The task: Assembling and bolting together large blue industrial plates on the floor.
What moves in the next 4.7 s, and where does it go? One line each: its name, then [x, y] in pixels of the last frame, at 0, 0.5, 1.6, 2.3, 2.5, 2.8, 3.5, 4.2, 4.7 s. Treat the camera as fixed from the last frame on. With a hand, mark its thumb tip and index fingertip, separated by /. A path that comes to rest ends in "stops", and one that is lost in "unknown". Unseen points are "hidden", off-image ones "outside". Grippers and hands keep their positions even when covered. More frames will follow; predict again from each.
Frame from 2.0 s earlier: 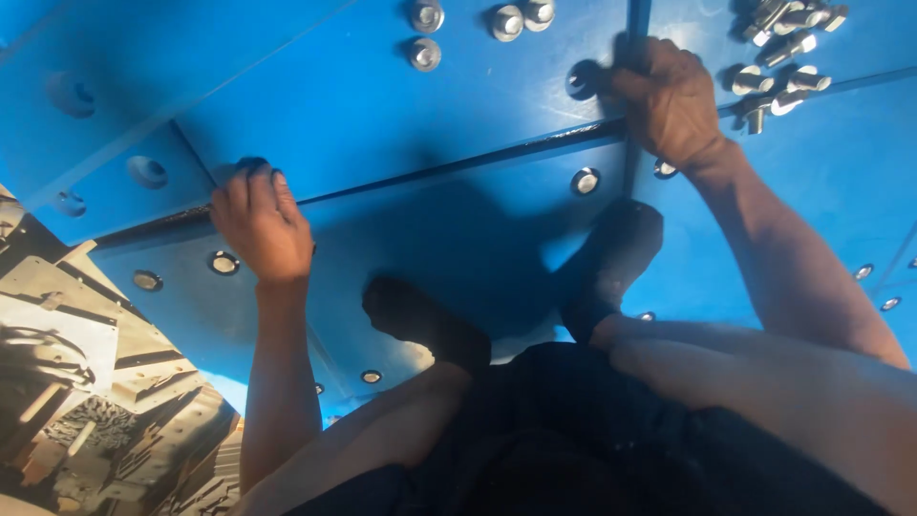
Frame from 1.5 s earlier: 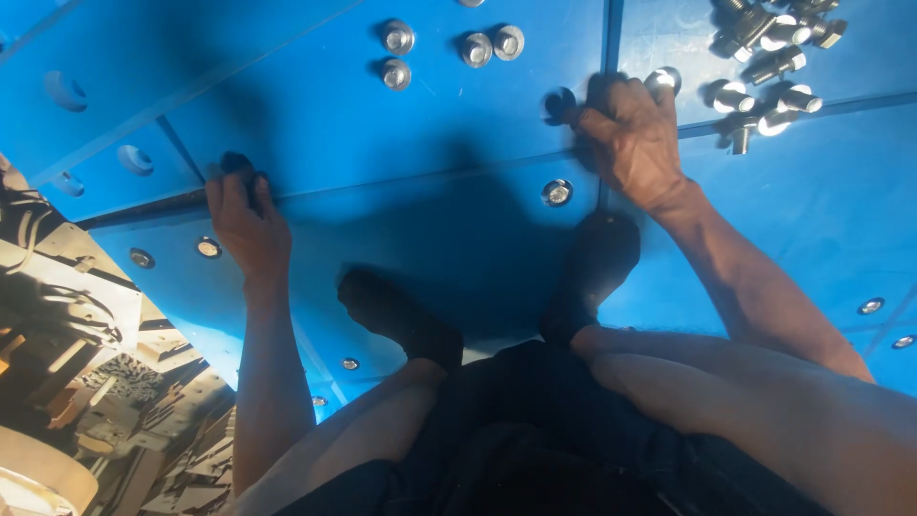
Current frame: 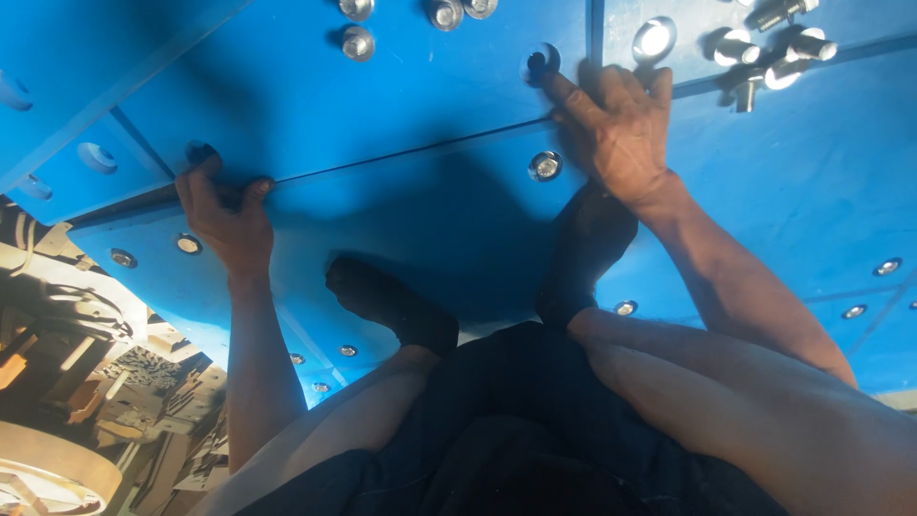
wide blue plate: [390, 79] [394, 76] [392, 78] [373, 88] [371, 88] [375, 91] [375, 86] [374, 77] [386, 65]
steel hex bolt with washer: [735, 52] [735, 52] [659, 82] [548, 70] stops
right hand: [566, 115]/[550, 78] [560, 118]/[549, 88] [642, 85]/[666, 66] [561, 90]/[537, 64] [565, 95]/[527, 67] [561, 94]/[529, 70] [564, 83]/[544, 64] [518, 99]/[540, 57] [541, 93]/[553, 58]

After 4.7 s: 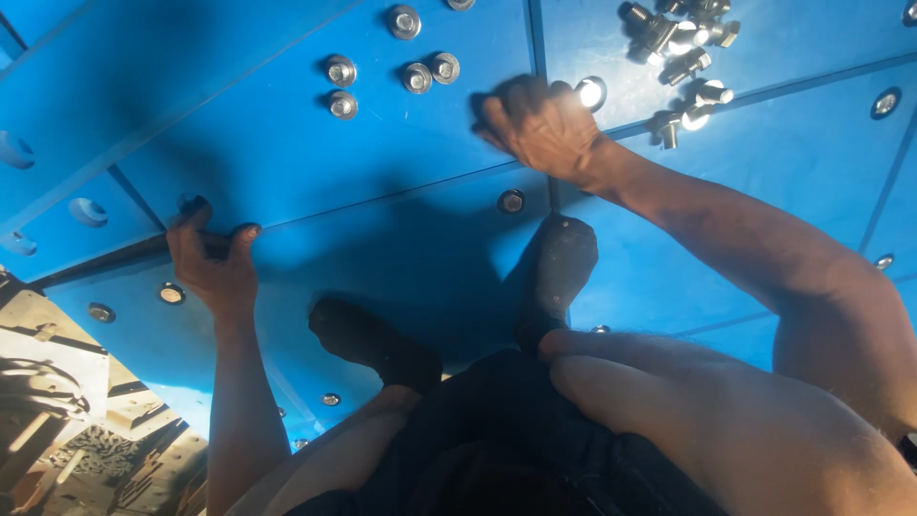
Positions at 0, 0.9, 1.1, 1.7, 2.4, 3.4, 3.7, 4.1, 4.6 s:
steel hex bolt with washer: [669, 130] [669, 130] [669, 130] [669, 130] [669, 130] [557, 228] [245, 238] [159, 227] [151, 237]
left hand: [262, 226]/[212, 213] [259, 226]/[208, 214] [264, 229]/[212, 213] [257, 233]/[219, 221] [256, 236]/[212, 221] [213, 269]/[182, 260] [184, 261]/[142, 255] [171, 251]/[140, 247] [159, 253]/[141, 250]
right hand: [496, 134]/[503, 105] [496, 127]/[492, 106] [495, 132]/[482, 107] [511, 133]/[513, 115] [637, 175]/[655, 160] [524, 253]/[519, 216] [236, 269]/[231, 240] [157, 247]/[137, 222] [154, 247]/[127, 248]

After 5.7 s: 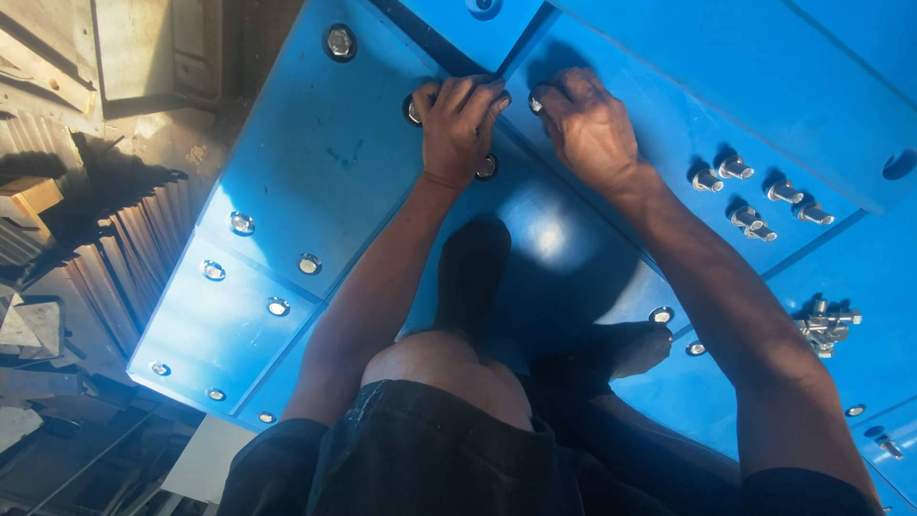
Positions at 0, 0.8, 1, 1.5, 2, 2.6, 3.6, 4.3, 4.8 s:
right hand: [543, 114]/[540, 97] [527, 109]/[553, 86] [524, 110]/[561, 93] [539, 107]/[557, 82] [530, 102]/[537, 86] [552, 104]/[545, 81] [535, 106]/[545, 88] [682, 242]/[679, 231] [800, 377]/[815, 382]

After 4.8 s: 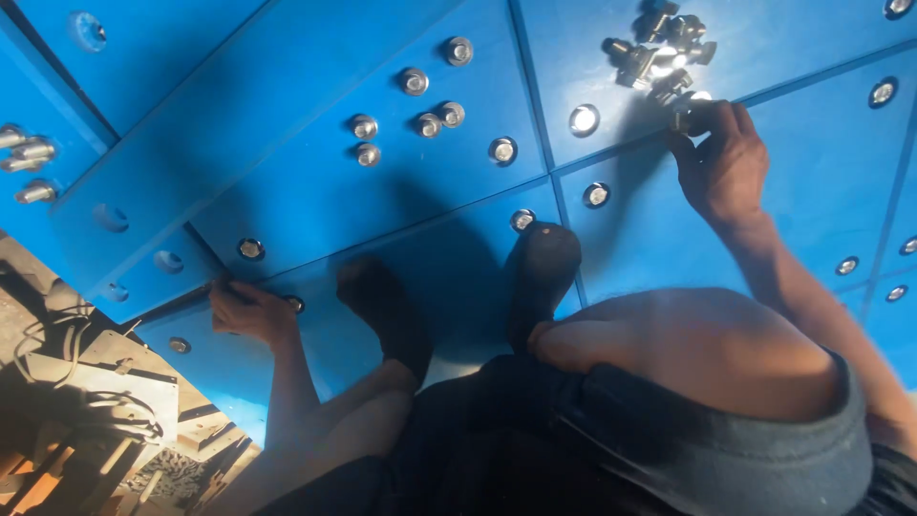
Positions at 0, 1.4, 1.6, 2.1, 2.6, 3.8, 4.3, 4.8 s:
narrow blue beveled plate: [265, 97] [276, 116] [274, 120] [286, 144] [274, 149] stops
tapered blue plate: [150, 36] [150, 36] [150, 36] [150, 36] [150, 36] [208, 58] [229, 36] [219, 49]
steel hex bolt with washer: [693, 118] [609, 53] outside outside outside outside stops
left hand: [234, 284]/[225, 280] [291, 36]/outside [301, 30]/outside [303, 41]/outside outside outside outside outside
right hand: [665, 138]/[683, 125] [635, 68]/[646, 68] outside outside outside outside outside outside

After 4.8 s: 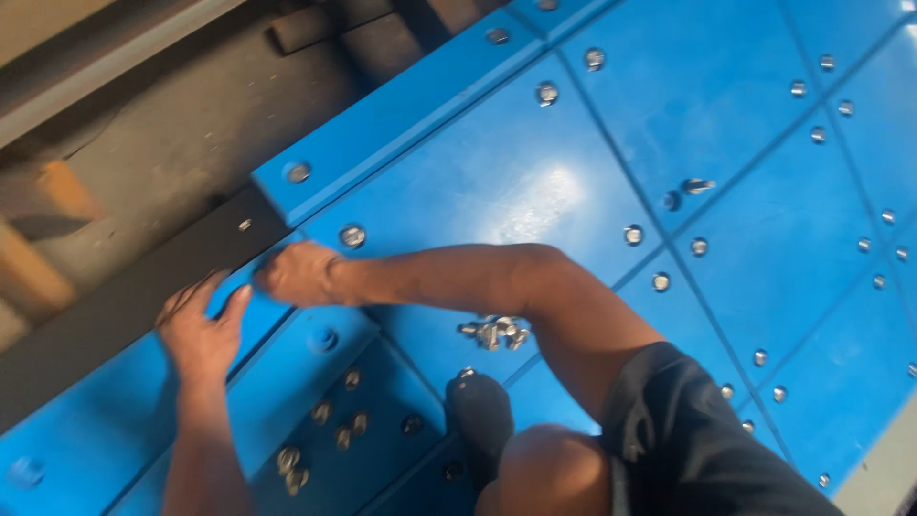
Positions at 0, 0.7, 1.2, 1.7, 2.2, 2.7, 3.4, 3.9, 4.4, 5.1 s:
steel hex bolt with washer: [268, 278] [267, 281] [263, 292] [254, 295] [256, 296] [262, 297] [257, 290] [274, 276] [267, 281] [280, 280]
left hand: [246, 290]/[224, 277] [236, 290]/[210, 275] [235, 292]/[209, 276] [238, 290]/[211, 277] [241, 290]/[212, 276] [240, 292]/[212, 279] [237, 292]/[220, 286] [235, 296]/[211, 290] [235, 305]/[204, 291] outside
right hand: [290, 287]/[283, 275] [278, 296]/[282, 274] [290, 271]/[257, 271] [270, 292]/[260, 270] [286, 289]/[256, 283] [291, 283]/[257, 281] [288, 282]/[264, 273] [311, 270]/[291, 263] [299, 271]/[273, 280] [392, 271]/[382, 249]

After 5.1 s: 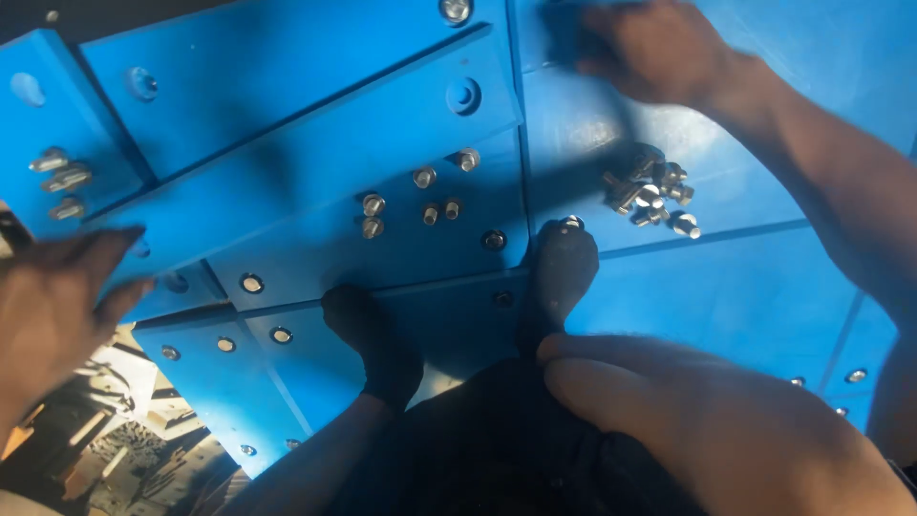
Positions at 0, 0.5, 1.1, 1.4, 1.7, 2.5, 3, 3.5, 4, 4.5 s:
tapered blue plate: [287, 60] [287, 60] [287, 60] [287, 60] [287, 60] [287, 60] [278, 62] [318, 49] [308, 58] [297, 66]
steel hex bolt with washer: hidden [640, 177] [458, 239] [141, 145] [111, 97] [100, 111] [89, 105] [101, 100] [104, 101] [116, 111]
left hand: [151, 274]/[130, 234] [210, 236]/[187, 196] [213, 174]/[186, 156] [206, 171]/[189, 156] [193, 175]/[176, 163] [193, 174]/[175, 166] [73, 101]/[39, 74] [107, 71]/[84, 48] [97, 77]/[69, 47] [110, 109]/[61, 79]
right hand: [586, 72]/[589, 37] [615, 184]/[618, 155] [449, 245]/[460, 210] [152, 151]/[135, 126] [128, 92]/[106, 79] [121, 110]/[102, 113] [111, 115]/[84, 113] [125, 109]/[97, 105] [120, 113]/[100, 94] [123, 125]/[117, 88]

